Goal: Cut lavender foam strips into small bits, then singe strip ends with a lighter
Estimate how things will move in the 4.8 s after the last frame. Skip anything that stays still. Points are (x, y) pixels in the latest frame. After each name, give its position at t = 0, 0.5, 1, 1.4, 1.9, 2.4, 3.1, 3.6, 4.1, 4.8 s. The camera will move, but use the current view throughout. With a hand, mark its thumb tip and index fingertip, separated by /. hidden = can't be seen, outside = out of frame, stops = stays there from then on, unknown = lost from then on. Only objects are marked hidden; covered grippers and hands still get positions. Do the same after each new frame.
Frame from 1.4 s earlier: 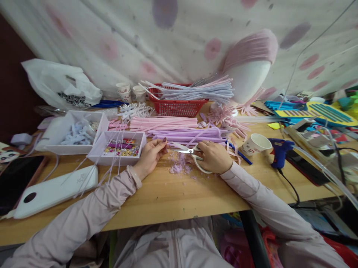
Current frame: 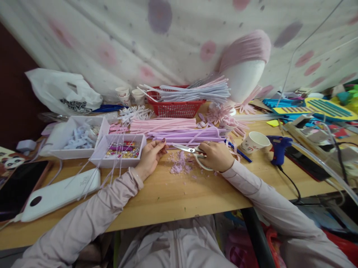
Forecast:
left hand: (167, 142)/(163, 146) (166, 143)/(162, 145) (168, 143)/(166, 152) (169, 144)/(164, 156) (169, 143)/(162, 157) (168, 146)/(166, 155) (165, 144)/(165, 154) (166, 144)/(164, 154) stops
right hand: (197, 154)/(201, 153) (198, 153)/(200, 148) (197, 155)/(200, 151) (195, 155)/(198, 150) (194, 155)/(199, 153) (196, 155)/(199, 153) (194, 157)/(198, 153) (193, 159)/(198, 156) (192, 160)/(200, 158) (194, 157)/(203, 159)

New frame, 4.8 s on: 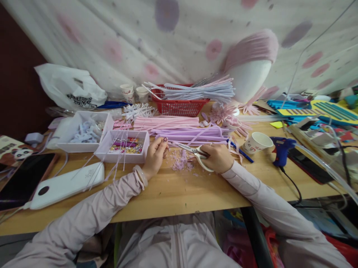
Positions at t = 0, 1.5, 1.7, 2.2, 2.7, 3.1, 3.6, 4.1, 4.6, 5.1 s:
white-handled scissors: (195, 151) (205, 144) (202, 145) (205, 138) (218, 132) (201, 149) (219, 101) (225, 60) (223, 66) (203, 87)
thin trimmed lavender strip: (166, 141) (171, 144) (167, 139) (175, 139) (128, 78) (154, 114) (175, 80) (178, 62) (182, 59) (128, 21)
left hand: (168, 139)/(165, 149) (173, 141)/(174, 147) (167, 137)/(167, 141) (176, 137)/(177, 136) (123, 65)/(128, 66) (160, 115)/(164, 98) (179, 67)/(160, 53) (184, 56)/(171, 44) (191, 56)/(184, 58) (165, 40)/(163, 48)
right hand: (196, 155)/(204, 157) (200, 151)/(205, 152) (197, 154)/(202, 153) (200, 150)/(205, 150) (212, 141)/(221, 141) (208, 154)/(207, 151) (211, 110)/(221, 111) (203, 75)/(200, 87) (199, 83)/(201, 90) (199, 103)/(219, 99)

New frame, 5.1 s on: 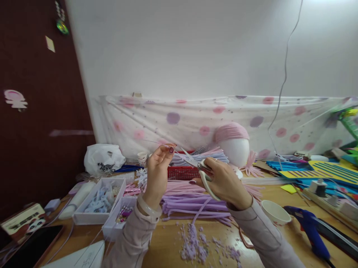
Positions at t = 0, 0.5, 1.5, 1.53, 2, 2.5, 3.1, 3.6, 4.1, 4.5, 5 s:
white-handled scissors: (198, 166) (198, 169) (200, 170) (200, 169) (199, 170) (199, 169) (200, 170) (209, 162) (214, 159) (214, 157) (217, 157)
thin trimmed lavender strip: (157, 144) (155, 145) (155, 146) (155, 144) (156, 147) (157, 148) (158, 149) (157, 149) (177, 155) (178, 156) (184, 157)
left hand: (173, 150)/(172, 151) (175, 152)/(173, 153) (175, 152)/(171, 154) (176, 152)/(172, 154) (177, 153)/(173, 154) (176, 153)/(173, 154) (178, 154)/(175, 156) (176, 153)/(174, 154) (186, 156)/(182, 158) (187, 157)/(184, 158) (190, 159)/(183, 156)
right hand: (197, 177)/(211, 175) (196, 182)/(211, 178) (195, 184)/(211, 179) (195, 184)/(211, 179) (195, 187)/(212, 182) (195, 182)/(213, 180) (193, 183)/(212, 181) (201, 175)/(216, 176) (200, 170)/(206, 171) (200, 169)/(207, 169) (202, 167)/(209, 166)

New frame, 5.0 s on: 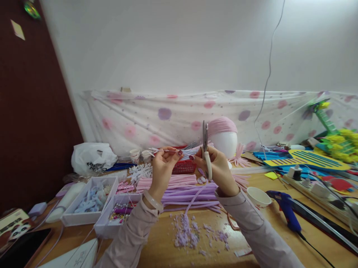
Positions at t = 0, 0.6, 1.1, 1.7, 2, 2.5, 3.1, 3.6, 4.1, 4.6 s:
white-handled scissors: (205, 150) (210, 147) (212, 147) (207, 146) (214, 146) (204, 150) (195, 161) stops
thin trimmed lavender strip: (175, 151) (180, 151) (176, 150) (174, 151) (174, 152) (160, 145) (142, 140) stops
left hand: (180, 152)/(173, 150) (175, 151)/(174, 149) (164, 147)/(162, 146) (173, 149)/(172, 153) (176, 149)/(175, 153) (165, 145)/(162, 149) (155, 144)/(151, 146) (154, 144)/(151, 146) stops
right hand: (191, 159)/(199, 159) (196, 156)/(204, 157) (198, 156)/(204, 156) (197, 160)/(201, 158) (199, 161)/(205, 157) (198, 163)/(205, 160) (196, 173)/(206, 169) (195, 171)/(207, 170) stops

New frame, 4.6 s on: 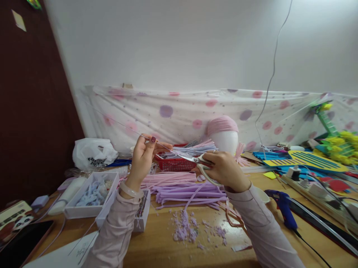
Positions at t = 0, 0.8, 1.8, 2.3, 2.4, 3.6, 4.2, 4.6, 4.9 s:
thin trimmed lavender strip: (145, 137) (148, 138) (149, 139) (149, 139) (149, 139) (153, 140) (149, 140) stops
left hand: (156, 139)/(153, 141) (158, 138)/(154, 142) (160, 140)/(157, 143) (160, 141)/(156, 144) (161, 141)/(157, 144) (164, 142)/(162, 146) (160, 140)/(158, 145) stops
right hand: (196, 167)/(209, 169) (200, 164)/(207, 162) (199, 164)/(206, 162) (199, 164)/(205, 161) (198, 164)/(205, 161) (197, 164)/(205, 163) (197, 164)/(207, 165) stops

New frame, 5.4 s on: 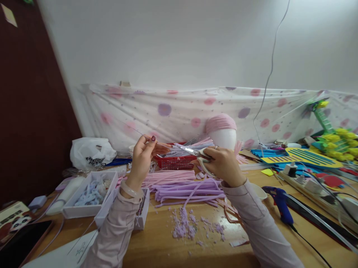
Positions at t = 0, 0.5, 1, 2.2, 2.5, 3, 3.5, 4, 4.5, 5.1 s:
white-handled scissors: (196, 153) (200, 152) (192, 158) (192, 156) (193, 154) (192, 154) (207, 142) (203, 148) (201, 153) (199, 157)
thin trimmed lavender strip: (146, 137) (147, 138) (145, 137) (143, 140) (144, 140) (145, 141) (154, 143) (170, 148) (165, 148) (153, 142)
left hand: (156, 137)/(154, 143) (156, 137)/(154, 143) (155, 136)/(153, 142) (155, 137)/(154, 143) (155, 137)/(153, 143) (154, 136)/(152, 143) (161, 139)/(159, 145) (180, 148)/(174, 150) (179, 147)/(176, 149) (169, 144)/(166, 146)
right hand: (198, 158)/(210, 164) (200, 161)/(211, 160) (191, 165)/(203, 164) (194, 160)/(205, 164) (194, 161)/(204, 161) (193, 159)/(204, 162) (196, 155)/(196, 154) (192, 162)/(197, 159) unknown

